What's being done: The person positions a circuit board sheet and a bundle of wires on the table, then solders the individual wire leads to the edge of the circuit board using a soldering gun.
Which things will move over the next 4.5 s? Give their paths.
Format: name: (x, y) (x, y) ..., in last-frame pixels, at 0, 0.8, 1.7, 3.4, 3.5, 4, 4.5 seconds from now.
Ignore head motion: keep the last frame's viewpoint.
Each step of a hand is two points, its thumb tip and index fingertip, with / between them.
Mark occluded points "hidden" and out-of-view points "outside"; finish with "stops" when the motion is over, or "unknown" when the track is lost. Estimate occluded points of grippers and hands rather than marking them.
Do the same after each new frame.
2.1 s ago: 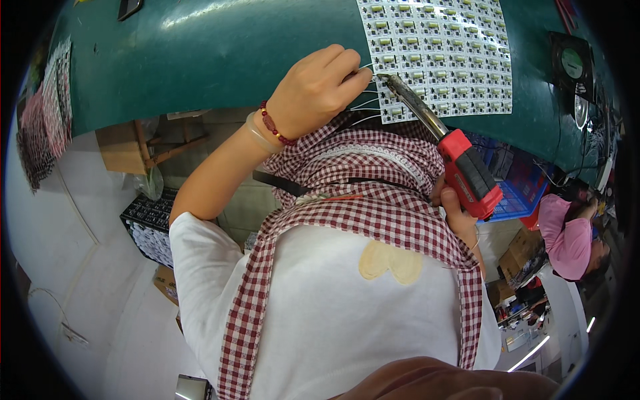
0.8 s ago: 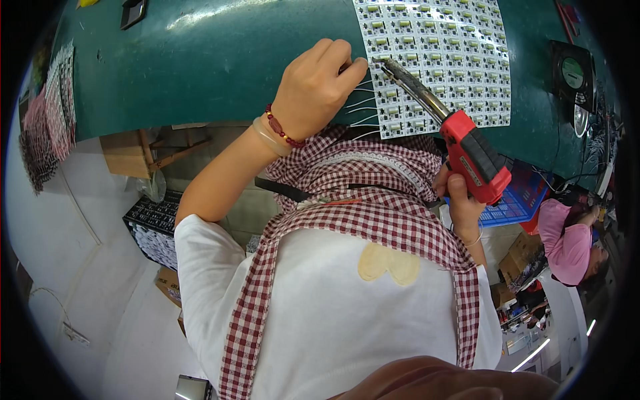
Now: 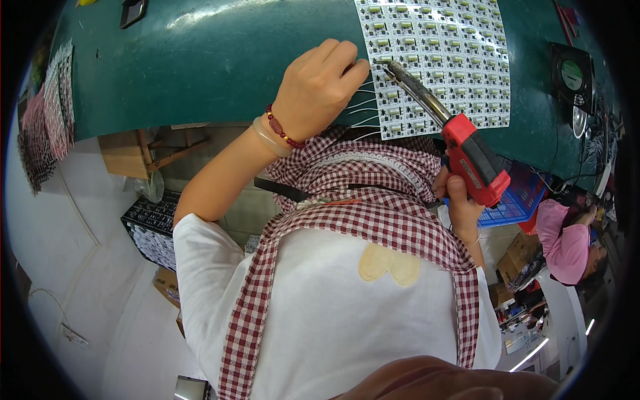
red soldering gun: (460, 133) (464, 136) (460, 134) (461, 145) (456, 144) (479, 143) (547, 141)
right hand: (449, 178)/(450, 146) (450, 179)/(449, 151) (446, 178)/(445, 152) (449, 187)/(447, 157) (443, 186)/(444, 157) (468, 188)/(460, 150) (545, 182)/(521, 150)

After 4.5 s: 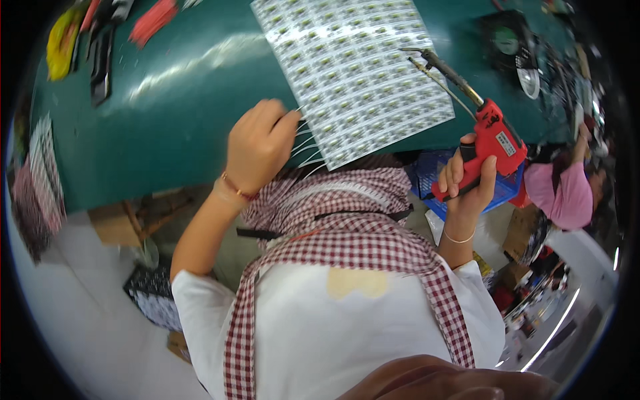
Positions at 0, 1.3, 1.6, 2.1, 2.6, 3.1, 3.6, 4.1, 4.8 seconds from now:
red soldering gun: (489, 118) (533, 125) (473, 101) (408, 113) (390, 127) (399, 131) (403, 131) (401, 134) (406, 141)
small bunch of white wires: hidden (277, 104) (276, 104) (291, 90) (296, 93) hidden hidden hidden hidden
left hand: (289, 122)/(294, 116) (275, 107)/(274, 104) (267, 106)/(269, 105) (279, 96)/(282, 89) (281, 105)/(290, 96) (281, 105)/(291, 95) (282, 104)/(291, 94) (281, 103)/(291, 96) (284, 108)/(295, 100)
right hand: (499, 158)/(466, 137) (521, 158)/(510, 127) (472, 146)/(450, 118) (405, 159)/(400, 134) (386, 171)/(386, 170) (390, 174)/(391, 152) (388, 175)/(391, 151) (392, 177)/(392, 150) (392, 184)/(394, 161)

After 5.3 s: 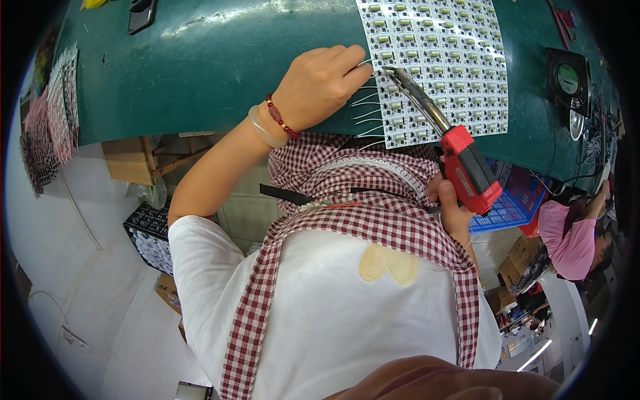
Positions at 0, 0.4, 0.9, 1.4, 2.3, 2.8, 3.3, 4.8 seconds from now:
red soldering gun: (457, 144) (456, 142) (476, 135) (462, 113) (456, 112) (461, 119) (461, 125) (460, 124)
left hand: (354, 73)/(368, 70) (355, 73)/(367, 70) (353, 65)/(356, 61) (353, 55)/(358, 52) (356, 51)/(361, 46) (358, 54)/(360, 50) (357, 55)/(361, 53) (354, 61)/(363, 56)
right hand: (436, 181)/(441, 158) (438, 180)/(442, 155) (456, 176)/(455, 147) (452, 160)/(450, 134) (443, 155)/(441, 139) (446, 162)/(448, 138) (443, 167)/(443, 148) (445, 167)/(443, 144)

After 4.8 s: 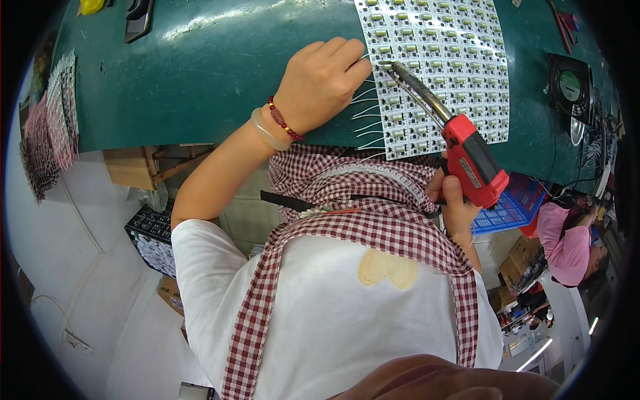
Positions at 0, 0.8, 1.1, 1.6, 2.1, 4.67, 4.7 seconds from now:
red soldering gun: (459, 133) (475, 126) (476, 104) (456, 102) (467, 108) (489, 114) (490, 114)
small bunch of white wires: hidden hidden (355, 39) (367, 45) hidden hidden hidden
left hand: (353, 70)/(362, 65) (337, 72)/(352, 64) (331, 45)/(345, 40) (344, 50)/(361, 45) (346, 50)/(361, 44) (351, 58)/(364, 54) (351, 57)/(364, 53)
right hand: (444, 176)/(442, 152) (465, 172)/(459, 143) (468, 156)/(460, 130) (449, 148)/(447, 140) (457, 155)/(455, 130) (481, 160)/(466, 138) (483, 159)/(469, 136)

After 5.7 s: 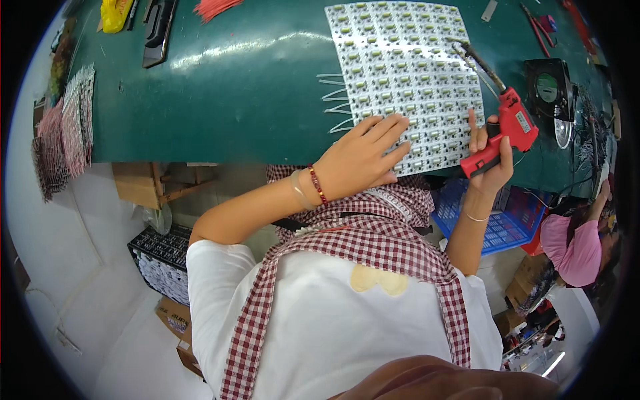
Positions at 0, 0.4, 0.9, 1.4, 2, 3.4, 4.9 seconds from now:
red soldering gun: (510, 105) (511, 115) (511, 119) (512, 124) (546, 123) (416, 115) (421, 134)
bundle of white wires: hidden hidden hidden hidden (386, 11) (326, 75) (328, 78)
left hand: (390, 178)/(409, 146) (404, 82)/(406, 69) outside outside (388, 2)/(393, 10) (308, 85)/(324, 73) (314, 92)/(328, 80)
right hand: (509, 138)/(492, 119) (504, 144)/(491, 124) (502, 149)/(491, 128) (504, 152)/(492, 132) (535, 157)/(519, 126) (410, 163)/(404, 160) (408, 176)/(412, 158)

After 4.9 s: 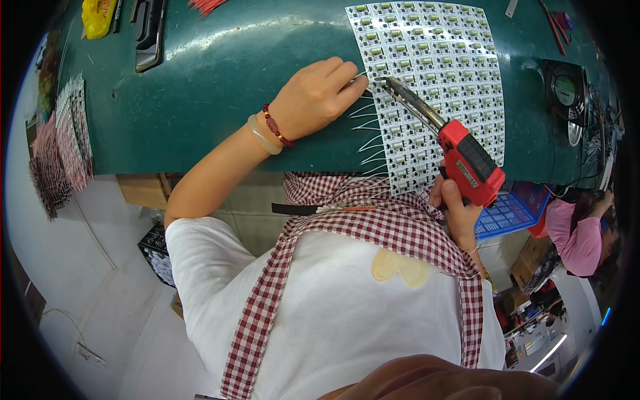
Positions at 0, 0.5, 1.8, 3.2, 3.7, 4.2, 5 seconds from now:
red soldering gun: (454, 138) (451, 142) (451, 105) (452, 123) (455, 124) (484, 106) (448, 82)
bundle of white wires: (363, 77) (365, 79) (358, 59) (360, 64) (362, 64) (337, 61) (358, 44)
left hand: (347, 91)/(364, 79) (348, 94)/(365, 80) (341, 67)/(358, 56) (342, 75)/(359, 64) (345, 77)/(360, 64) (318, 64)/(332, 56) (339, 54)/(354, 45)
right hand: (443, 180)/(443, 160) (434, 182)/(435, 169) (439, 153)/(438, 157) (442, 168)/(441, 159) (443, 171)/(442, 163) (473, 153)/(467, 132) (447, 133)/(446, 126)

